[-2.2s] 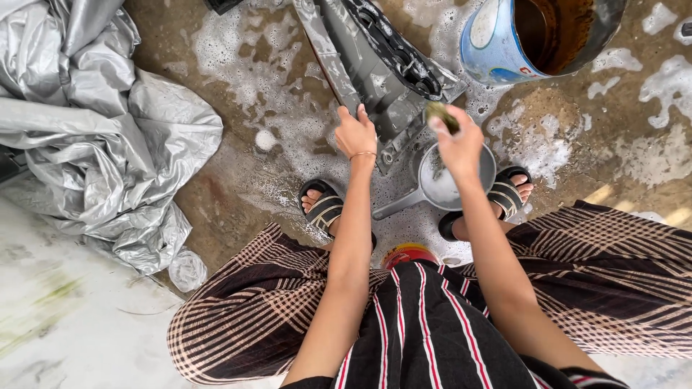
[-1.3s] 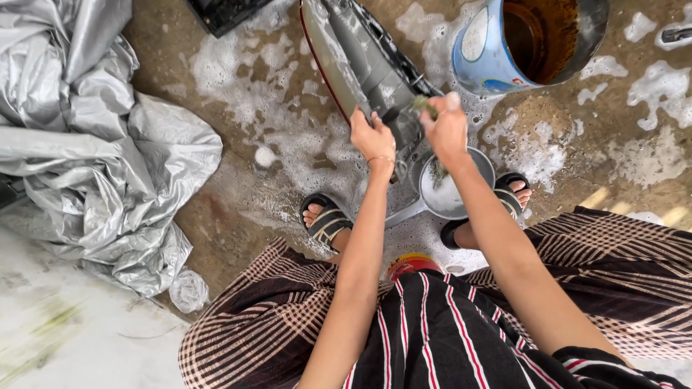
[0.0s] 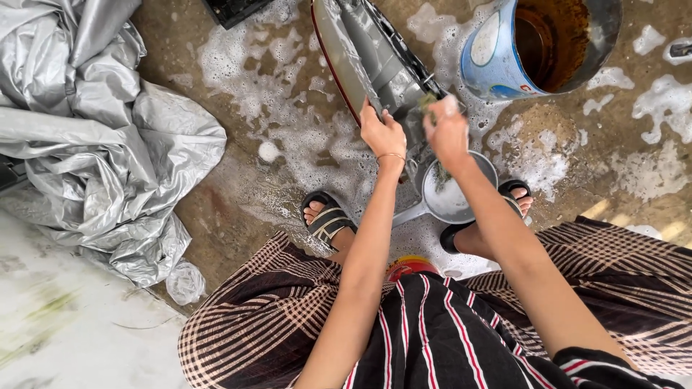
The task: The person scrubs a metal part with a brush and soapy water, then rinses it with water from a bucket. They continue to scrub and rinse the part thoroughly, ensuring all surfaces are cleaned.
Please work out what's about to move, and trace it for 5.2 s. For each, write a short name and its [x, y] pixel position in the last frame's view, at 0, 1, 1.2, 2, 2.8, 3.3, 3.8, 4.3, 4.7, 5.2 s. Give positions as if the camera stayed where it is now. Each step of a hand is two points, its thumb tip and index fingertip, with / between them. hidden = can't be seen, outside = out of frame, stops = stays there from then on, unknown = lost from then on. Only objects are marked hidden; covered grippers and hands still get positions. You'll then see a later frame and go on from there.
gray triangular tail light housing: [383, 73] [381, 79] [382, 81] [377, 83] [379, 84] [373, 80] [374, 81] [375, 94] [376, 97] [377, 90]
green scouring pad: [429, 107] [443, 120] [440, 117] [455, 137] [454, 133] [453, 156] [453, 171] [468, 181] [475, 187] [372, 137]
left hand: [382, 111]/[368, 97] [371, 117]/[369, 124] [370, 118]/[369, 126] [372, 123]/[368, 132] [369, 125]/[364, 130] [358, 129]/[351, 136] [351, 134]/[339, 138] [345, 138]/[339, 142] [338, 142]/[333, 143] [338, 141]/[337, 138]
right hand: [431, 110]/[430, 108] [437, 125]/[443, 118] [440, 124]/[444, 117] [437, 121]/[440, 109] [435, 131]/[436, 118] [455, 147]/[441, 145] [441, 183]/[452, 179] [463, 178]/[473, 163] [480, 166]/[480, 192] [370, 145]/[371, 132]

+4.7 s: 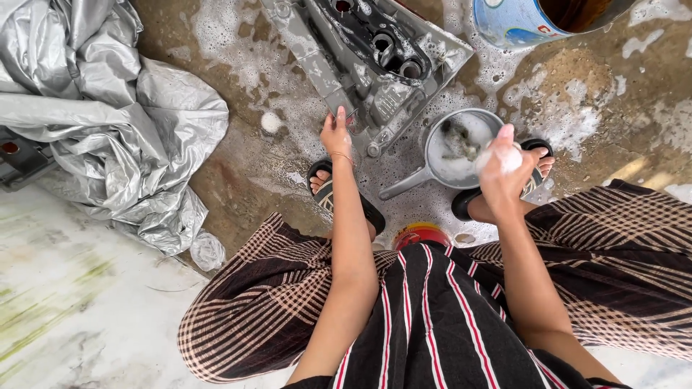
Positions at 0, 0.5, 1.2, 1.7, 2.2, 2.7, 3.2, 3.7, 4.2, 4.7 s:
gray triangular tail light housing: [376, 54] [378, 46] [377, 40] [367, 31] [363, 29] [361, 24] [358, 20] [361, 22] [367, 26] [367, 25]
green scouring pad: [476, 149] [369, 100] [383, 100] [388, 79] [387, 65] [377, 42] [376, 36] [383, 26] [403, 58] [401, 68]
left hand: [338, 108]/[334, 108] [339, 106]/[338, 103] [348, 92]/[349, 93] [365, 83]/[357, 79] [367, 80]/[358, 77] [365, 79]/[359, 77] [363, 78]/[365, 80] [363, 81]/[365, 85] [369, 81]/[372, 87] [368, 82]/[372, 89]
right hand: [481, 125]/[482, 153] [367, 109]/[367, 94] [379, 111]/[374, 103] [388, 80]/[376, 71] [381, 67]/[377, 58] [384, 54]/[373, 35] [379, 49]/[369, 43] [383, 48]/[375, 42] [405, 64]/[415, 67] [391, 81]/[402, 66]

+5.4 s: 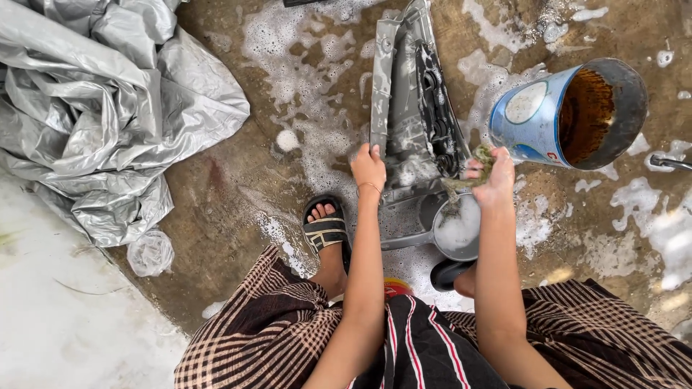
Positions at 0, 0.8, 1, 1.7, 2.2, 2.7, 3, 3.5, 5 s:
green scouring pad: [480, 164] [493, 212] [488, 219] [489, 224] [470, 225] [412, 207] [399, 196] [419, 193] [509, 217]
left hand: [376, 146]/[374, 149] [404, 140]/[379, 121] [429, 165]/[389, 135] [424, 168]/[393, 124] [406, 148]/[385, 132] [360, 155]/[348, 169] [366, 155]/[354, 170] [369, 153]/[357, 170] [372, 151]/[348, 145]
right hand: [491, 151]/[488, 154] [495, 205]/[491, 197] [486, 210]/[500, 209] [493, 229]/[498, 220] [466, 228]/[459, 226] [418, 204]/[420, 197] [389, 188]/[398, 183] [413, 185]/[423, 181] [531, 216]/[522, 206]

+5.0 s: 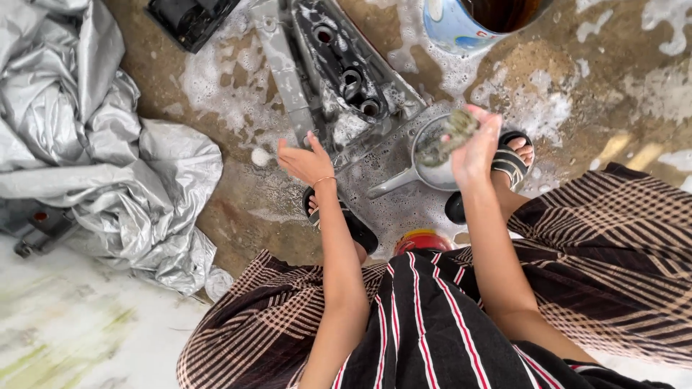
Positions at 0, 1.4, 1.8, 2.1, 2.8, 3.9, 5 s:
gray triangular tail light housing: [335, 76] [333, 75] [334, 79] [334, 78] [336, 75] [336, 72] [322, 109]
green scouring pad: [458, 128] [388, 123] [385, 122] [388, 112] [455, 110] [468, 106] [435, 100]
left hand: [312, 132]/[287, 138] [343, 107]/[319, 90] [346, 108]/[319, 93] [341, 107]/[319, 88] [371, 123]/[355, 114] [345, 104]/[344, 103] [336, 147]/[327, 140]
right hand: [479, 115]/[467, 108] [379, 126]/[388, 103] [381, 132]/[381, 106] [389, 128]/[390, 106] [471, 101]/[468, 83] [490, 97]/[487, 78] [438, 93]/[445, 77]

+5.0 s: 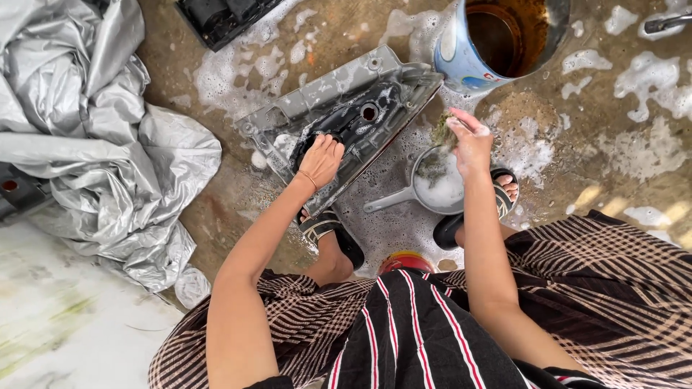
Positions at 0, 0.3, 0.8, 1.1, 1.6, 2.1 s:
green scouring pad: [444, 130] [427, 119] [406, 103] [405, 99] [407, 106] [395, 115]
right hand: [448, 123]/[456, 111] [421, 114]/[427, 107] [410, 134]/[395, 112] [398, 119]/[397, 110] [400, 128]/[397, 120] [399, 140]/[391, 131]

